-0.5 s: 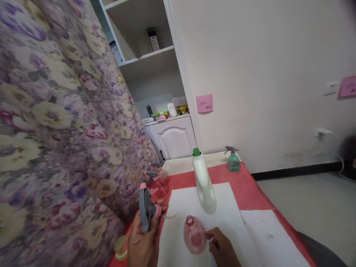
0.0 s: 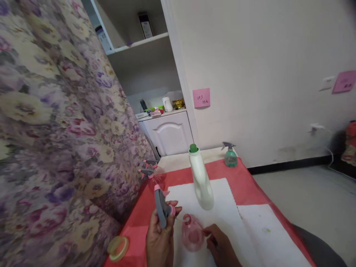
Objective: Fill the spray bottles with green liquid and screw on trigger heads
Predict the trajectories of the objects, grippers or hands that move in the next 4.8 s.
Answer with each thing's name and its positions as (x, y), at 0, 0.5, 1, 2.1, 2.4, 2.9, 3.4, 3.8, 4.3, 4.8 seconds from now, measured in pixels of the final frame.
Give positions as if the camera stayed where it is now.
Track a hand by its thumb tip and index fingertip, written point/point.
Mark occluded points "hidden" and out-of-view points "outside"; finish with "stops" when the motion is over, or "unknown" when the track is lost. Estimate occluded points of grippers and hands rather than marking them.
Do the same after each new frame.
gray and pink trigger head: (162, 207) (181, 211) (182, 212) (183, 209) (182, 208) (182, 209) stops
left hand: (171, 212)/(167, 205) (188, 217)/(185, 210) (188, 219)/(187, 209) (189, 220)/(189, 211) (189, 221)/(188, 210) (188, 223)/(187, 209) (187, 225)/(186, 209) (183, 210)/(187, 210) (185, 210)/(187, 208) (187, 212)/(188, 210)
right hand: (212, 244)/(204, 236) (212, 243)/(204, 236) (212, 243)/(204, 235) (212, 241)/(205, 234) (195, 227)/(191, 217) (190, 228)/(182, 216) (188, 225)/(184, 215) (184, 224)/(185, 216) (186, 226)/(185, 216) (186, 223)/(184, 215)

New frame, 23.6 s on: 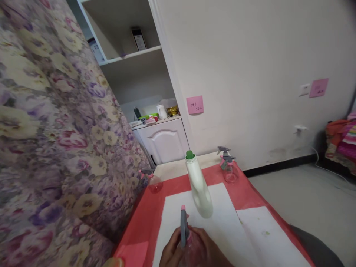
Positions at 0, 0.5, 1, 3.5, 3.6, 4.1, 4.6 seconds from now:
gray and pink trigger head: hidden (184, 224) (183, 226) (177, 232) (177, 233) (174, 233) (173, 232)

